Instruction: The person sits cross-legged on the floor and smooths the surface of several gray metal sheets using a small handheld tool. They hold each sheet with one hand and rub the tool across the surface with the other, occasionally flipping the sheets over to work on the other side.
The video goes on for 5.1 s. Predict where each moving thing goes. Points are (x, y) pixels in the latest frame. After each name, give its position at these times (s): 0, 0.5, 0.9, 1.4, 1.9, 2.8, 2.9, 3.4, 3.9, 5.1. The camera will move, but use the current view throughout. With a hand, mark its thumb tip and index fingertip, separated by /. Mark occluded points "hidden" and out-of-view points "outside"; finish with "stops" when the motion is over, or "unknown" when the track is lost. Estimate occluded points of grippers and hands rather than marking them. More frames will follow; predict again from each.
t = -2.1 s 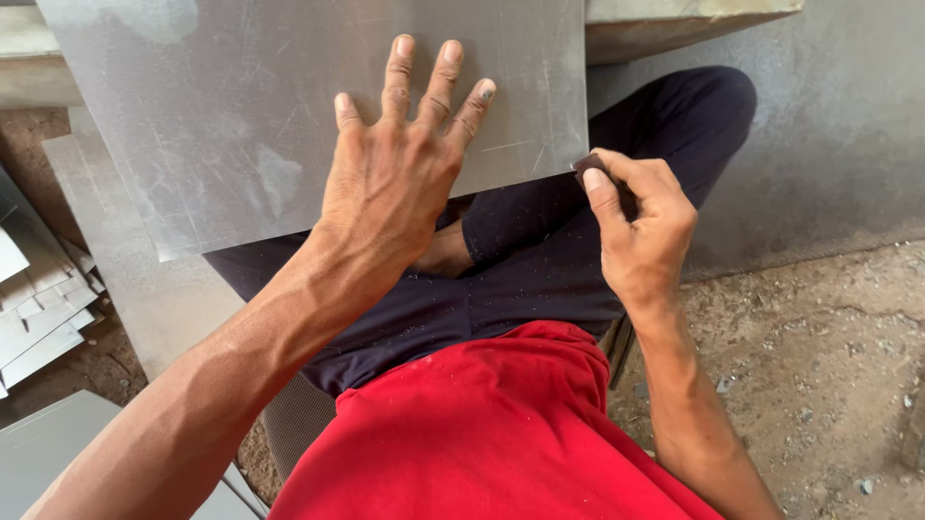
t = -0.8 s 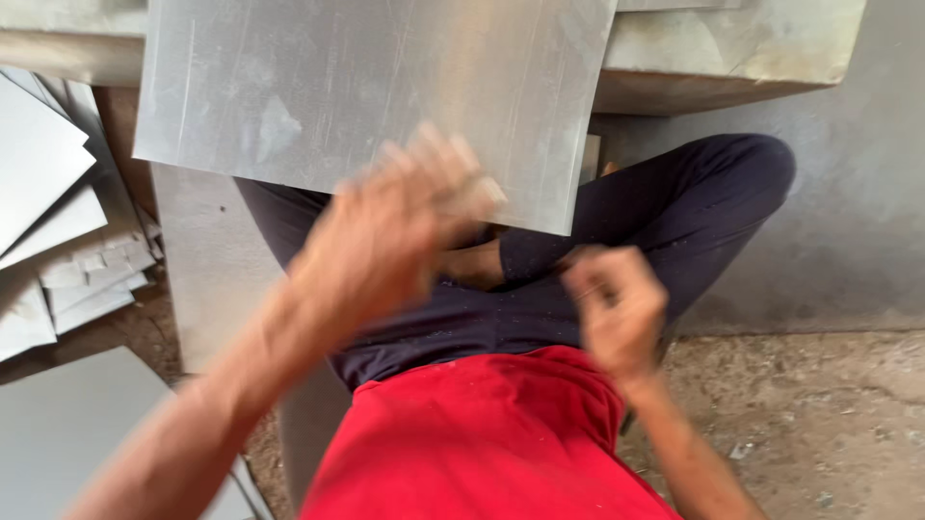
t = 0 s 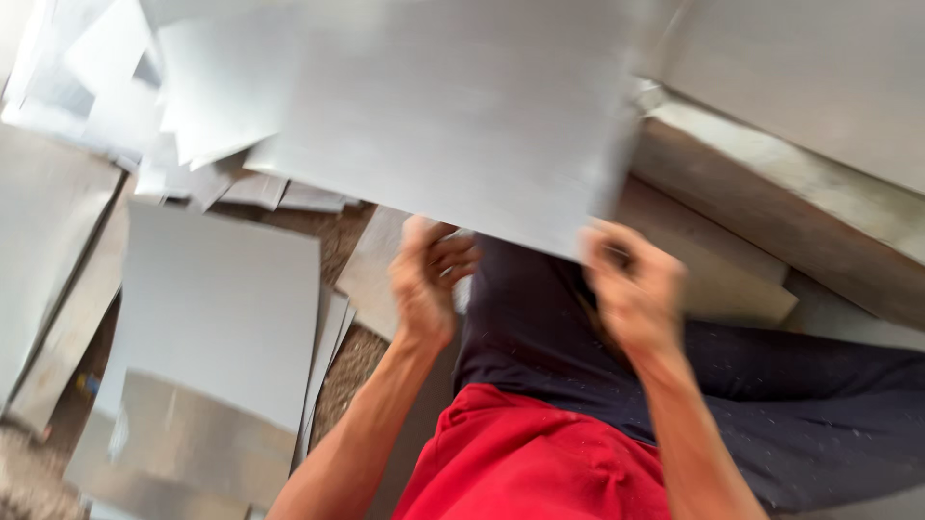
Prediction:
small dark metal hand tool: (617, 256) (753, 358) (780, 416) (918, 394) (864, 236) (851, 334) outside (899, 365) (752, 304) (894, 451)
gray metal sheet: (455, 108) (490, 127) stops
gray metal sheet: (809, 75) (809, 75) (819, 59) (671, 111) (601, 128) (620, 151) (620, 151) (609, 160) (596, 163) (668, 199)
left hand: (419, 235)/(452, 229) (518, 28)/outside outside (604, 283)/(692, 179) (627, 279)/(757, 231) (715, 253)/(868, 222) (711, 257)/(852, 228) (714, 260)/(841, 228) (726, 274)/(832, 225) (519, 252)/(617, 245)
right hand: (590, 244)/(582, 238) (723, 337)/(712, 327) (760, 405)/(746, 386) outside (864, 261)/(859, 251) (866, 297)/(878, 314) outside (881, 360)/(912, 355) (785, 310)/(800, 314) (914, 422)/(894, 399)

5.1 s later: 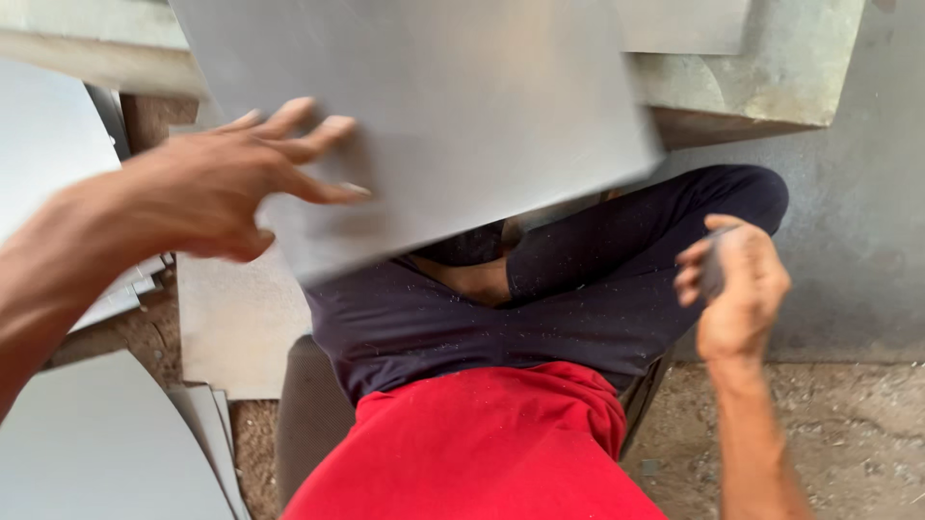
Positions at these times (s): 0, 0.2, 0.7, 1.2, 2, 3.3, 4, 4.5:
small dark metal hand tool: (714, 264) (661, 180) (522, 172) (594, 154) (602, 175) (548, 229) (672, 127) (544, 251)
gray metal sheet: (419, 108) (357, 95) (351, 81) (352, 92) (363, 88) (316, 77) (301, 53) (317, 71)
left hand: (301, 233)/(398, 181) (382, 183)/(453, 129) (400, 157)/(479, 96) (442, 160)/(515, 78) (445, 165)/(514, 83) (347, 196)/(429, 141) (451, 150)/(517, 68) (433, 196)/(501, 116)
right hand: (721, 231)/(701, 216) (669, 187)/(675, 159) (538, 190)/(524, 175) (596, 163)/(605, 149) (609, 188)/(615, 170) (563, 226)/(556, 229) (660, 132)/(682, 104) (558, 227)/(575, 233)

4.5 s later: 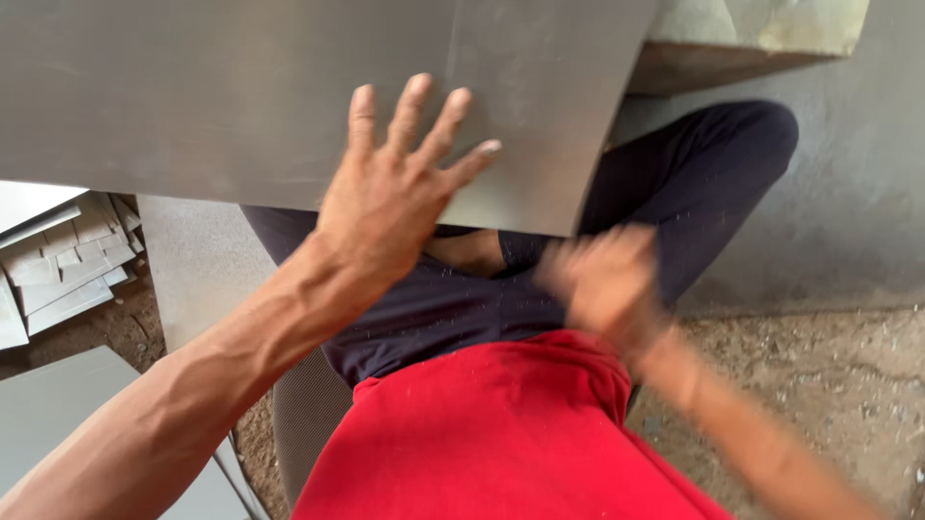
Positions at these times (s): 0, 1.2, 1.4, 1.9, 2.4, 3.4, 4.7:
small dark metal hand tool: (549, 269) (666, 181) (598, 201) (618, 101) (542, 298) (515, 179) (651, 164)
gray metal sheet: (303, 98) (350, 100) (362, 99) (312, 82) (306, 116) (330, 111) (393, 97)
left hand: (433, 220)/(501, 136) (463, 175)/(549, 103) (477, 177)/(566, 101) (404, 170)/(491, 112) (413, 222)/(486, 171) (387, 207)/(431, 135) (473, 156)/(524, 101)
right hand: (563, 244)/(581, 249) (681, 202)/(686, 185) (629, 193)/(632, 192) (624, 135)/(630, 120) (562, 292)/(559, 286) (532, 193)/(524, 183) (641, 162)/(655, 140)

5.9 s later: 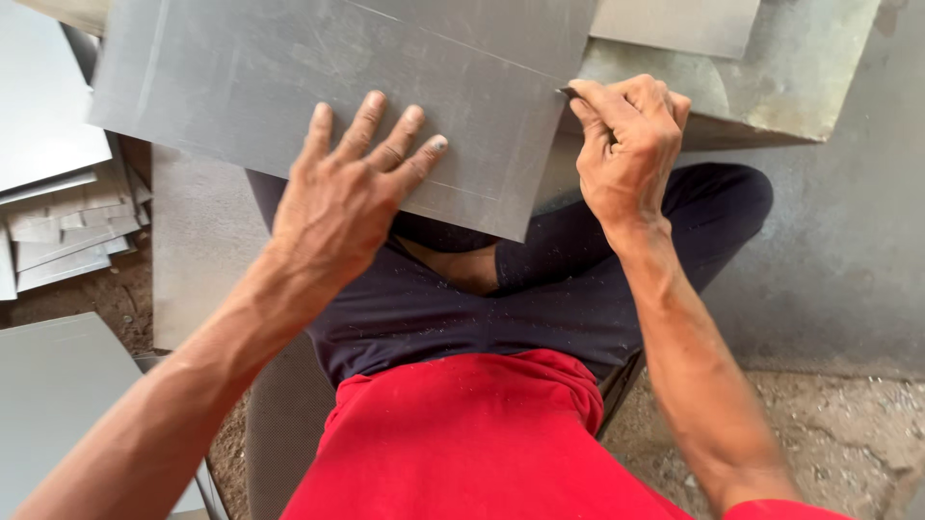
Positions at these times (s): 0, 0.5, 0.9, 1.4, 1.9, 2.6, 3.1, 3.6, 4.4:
small dark metal hand tool: (568, 94) (564, 243) (557, 224) (570, 261) (583, 296) (727, 226) (650, 93) (674, 214) (741, 218)
gray metal sheet: (347, 90) (356, 64) (381, 29) outside (42, 188) stops
gray metal sheet: (675, 25) (675, 25) (675, 25) (675, 25) outside (375, 38) (349, 64) (379, 85) (376, 90)
left hand: (389, 185)/(441, 142) (430, 256)/(474, 224) (304, 194)/(317, 214) outside/(28, 300) outside (403, 255)/(403, 120) (458, 203)/(550, 146) (513, 175)/(603, 104) (500, 191)/(595, 109)
right hand: (576, 108)/(579, 94) (549, 256)/(547, 254) (535, 227)/(533, 210) (183, 179)/(177, 210) (574, 279)/(558, 254) (731, 225)/(753, 197) (673, 89)/(670, 86) (666, 232)/(672, 228) (745, 232)/(725, 211)

